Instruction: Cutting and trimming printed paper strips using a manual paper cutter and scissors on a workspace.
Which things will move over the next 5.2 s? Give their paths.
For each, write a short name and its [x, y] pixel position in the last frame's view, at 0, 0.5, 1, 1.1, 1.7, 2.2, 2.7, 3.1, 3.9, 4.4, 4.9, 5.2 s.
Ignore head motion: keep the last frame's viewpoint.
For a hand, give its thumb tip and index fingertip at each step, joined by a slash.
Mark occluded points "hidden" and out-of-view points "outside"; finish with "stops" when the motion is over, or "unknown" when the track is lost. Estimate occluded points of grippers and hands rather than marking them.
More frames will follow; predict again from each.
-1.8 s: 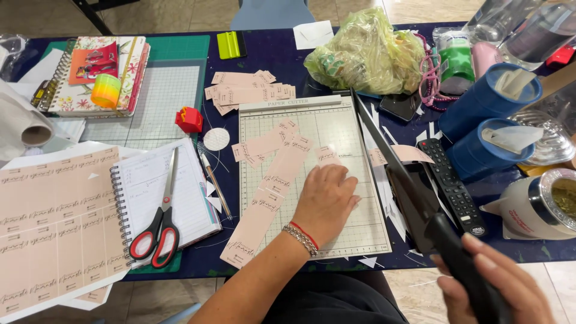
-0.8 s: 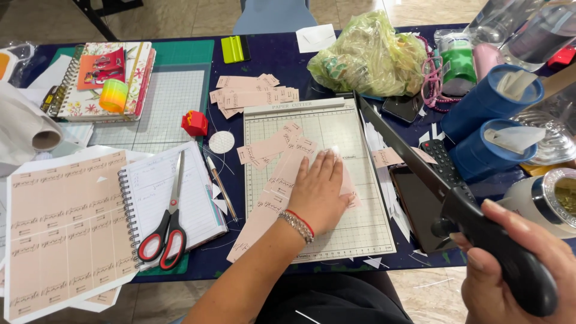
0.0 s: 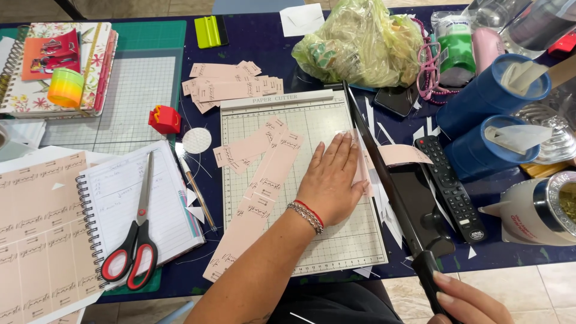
black paper cutter blade arm: [405, 225] [402, 226] [401, 226] [401, 226] [399, 227] [396, 227] [386, 229] [393, 239] [393, 239] [393, 239] [407, 235] [413, 240]
short pink printed label: [359, 165] [361, 164] [361, 164] [361, 164] [361, 163] [360, 164] [358, 166] [346, 193] [260, 124] [251, 131] stops
short pink printed label: [400, 154] [400, 154] [400, 154] [400, 154] [400, 154] [400, 154] [400, 154] [400, 154] [389, 153] [341, 186] [358, 186] [363, 189]
left hand: [367, 181]/[356, 145] [366, 180]/[357, 144] [367, 180]/[357, 144] [367, 180]/[357, 144] [367, 180]/[357, 144] [366, 181]/[357, 144] [367, 182]/[357, 145] [370, 230]/[350, 179] [249, 125]/[255, 128] [339, 201]/[333, 170] [365, 203]/[356, 161] [375, 202]/[362, 163]
right hand: [439, 303]/[441, 297] [430, 309]/[434, 298] [430, 308]/[433, 297] [430, 307]/[433, 297] [433, 305]/[433, 301] [431, 305]/[428, 301] [404, 302]/[407, 299] [418, 249]/[412, 227] [410, 186]/[408, 156] [370, 252]/[375, 210] outside/[427, 274] outside/[457, 264]

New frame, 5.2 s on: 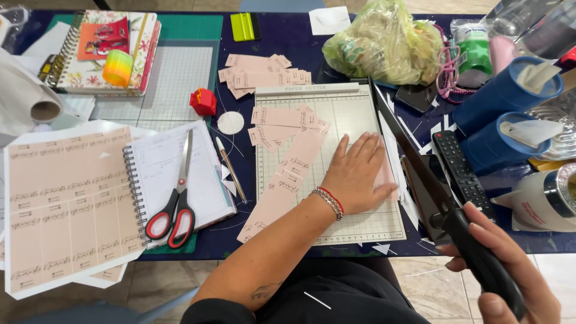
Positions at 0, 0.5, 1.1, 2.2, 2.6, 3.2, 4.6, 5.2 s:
black paper cutter blade arm: [438, 200] [444, 192] [454, 197] [432, 202] [432, 202] [422, 206] [419, 201] [420, 200]
short pink printed label: [384, 171] [376, 163] [389, 159] stops
left hand: [396, 183]/[384, 150] [430, 242]/[421, 216] [389, 178]/[376, 148] [386, 177]/[382, 145] stops
right hand: [486, 295]/[474, 227] [502, 284]/[482, 213] [490, 282]/[470, 215] [421, 167]/[425, 149] [515, 273]/[505, 228] [450, 272]/[450, 245] stops

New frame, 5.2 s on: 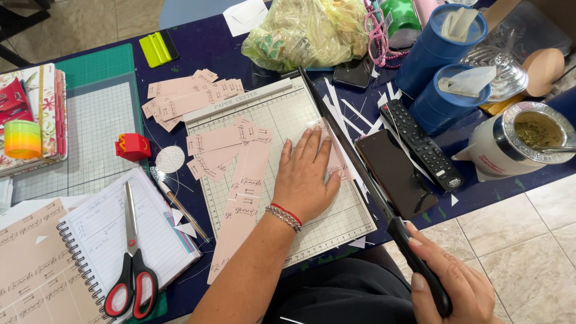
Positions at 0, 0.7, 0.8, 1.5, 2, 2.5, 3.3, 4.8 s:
black paper cutter blade arm: [376, 194] [372, 196] [370, 197] [382, 198] [401, 195] [393, 188] [406, 159] [416, 159]
short pink printed label: [335, 152] [334, 153] [333, 153] [335, 152] [341, 167] [222, 115] [236, 139] [236, 139]
pink printed paper strip: [243, 198] [243, 198] [243, 198] [243, 198] [243, 198] [243, 198] [243, 198] [237, 208]
left hand: [340, 171]/[329, 138] [342, 172]/[329, 137] [343, 173]/[329, 138] [316, 161]/[296, 115] [379, 243]/[363, 189] [207, 137]/[217, 131] [358, 145]/[363, 140] [219, 256]/[209, 233]
right hand: [420, 269]/[412, 240] [413, 273]/[410, 244] [409, 274]/[408, 245] [421, 267]/[432, 260] [432, 258]/[454, 245] [431, 250]/[446, 237] [467, 199]/[474, 189] [515, 220]/[516, 196]

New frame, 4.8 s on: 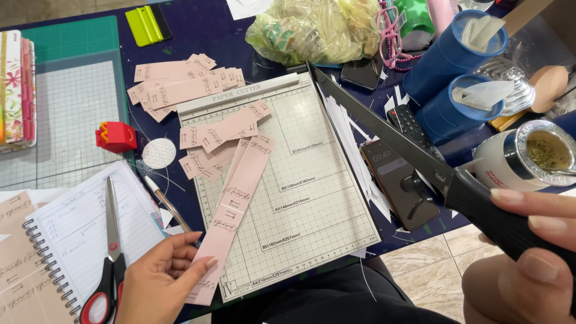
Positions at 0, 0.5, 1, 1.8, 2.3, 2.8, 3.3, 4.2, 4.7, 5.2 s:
black paper cutter blade arm: [436, 176] [439, 173] [443, 171] [429, 217] [396, 212] [390, 209] [388, 208] [379, 208] [392, 210] [386, 209]
pink printed paper strip: [231, 209] [222, 213] [176, 221] [340, 175] [343, 144] [340, 139] [340, 138] [310, 148] stops
left hand: [212, 262]/[202, 236] [189, 255]/[190, 244] [125, 267]/[143, 232] [332, 218]/[337, 187] [358, 189]/[341, 151] [359, 183]/[340, 144] stops

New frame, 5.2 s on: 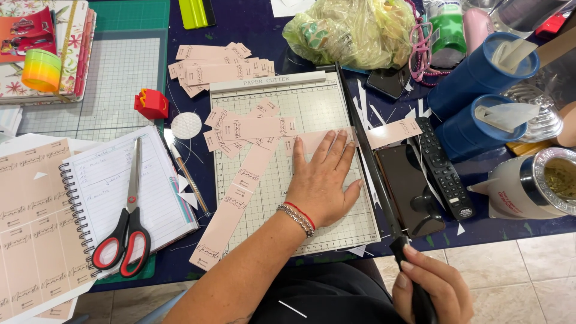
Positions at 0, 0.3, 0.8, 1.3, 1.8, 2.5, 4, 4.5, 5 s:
black paper cutter blade arm: [385, 205] [380, 206] [382, 210] [382, 210] [382, 210] [403, 209] [392, 198] stops
pink printed paper strip: [322, 142] [321, 145] [301, 200] [296, 238] [321, 186] [345, 158] [350, 153] stops
short pink printed label: [394, 132] [394, 132] [381, 137] [390, 113] [399, 133] stops
left hand: [362, 181]/[353, 141] [360, 184]/[352, 146] [341, 256]/[334, 205] [325, 252]/[323, 259] [318, 214]/[335, 201] [356, 174]/[346, 135] [356, 167]/[345, 128] stops
right hand: [404, 269]/[404, 268] [383, 273]/[401, 261] [412, 153]/[386, 128] [411, 131]/[401, 106] [420, 253]/[401, 207] [419, 267]/[434, 254] [408, 260]/[410, 259] [406, 260]/[407, 260] [405, 260]/[404, 261]

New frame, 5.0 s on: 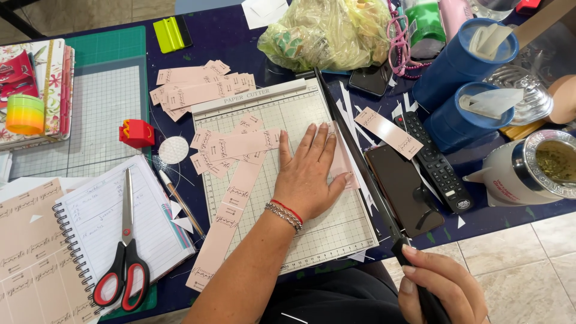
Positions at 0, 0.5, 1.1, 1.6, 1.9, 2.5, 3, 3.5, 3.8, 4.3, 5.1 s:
black paper cutter blade arm: [385, 209] [386, 209] [385, 209] [380, 211] [375, 205] [380, 224] [380, 224] [380, 224] [380, 224] [406, 221] [426, 199]
pink printed paper strip: [341, 157] [342, 158] [342, 159] [341, 157] [343, 157] [343, 224] [239, 149] [216, 145] stops
short pink printed label: [389, 132] [389, 132] [389, 132] [389, 132] [389, 132] [389, 128] [361, 149] [323, 178] [324, 173] [328, 172] [313, 189]
left hand: [350, 173]/[334, 134] [351, 174]/[335, 133] [350, 174]/[335, 133] [350, 174]/[335, 135] [353, 173]/[337, 134] [352, 274]/[343, 215] [231, 136]/[240, 129] [313, 202]/[318, 177] [331, 187]/[328, 143] [342, 175]/[331, 133] [384, 270]/[395, 254]
right hand: [406, 271]/[405, 272] [407, 273]/[405, 272] [408, 272]/[406, 271] [403, 273]/[402, 273] [395, 275]/[397, 271] [383, 155]/[392, 136] [392, 115]/[389, 111] [366, 173]/[345, 170] [388, 292]/[393, 228] [444, 316]/[465, 249] [482, 262]/[510, 200]

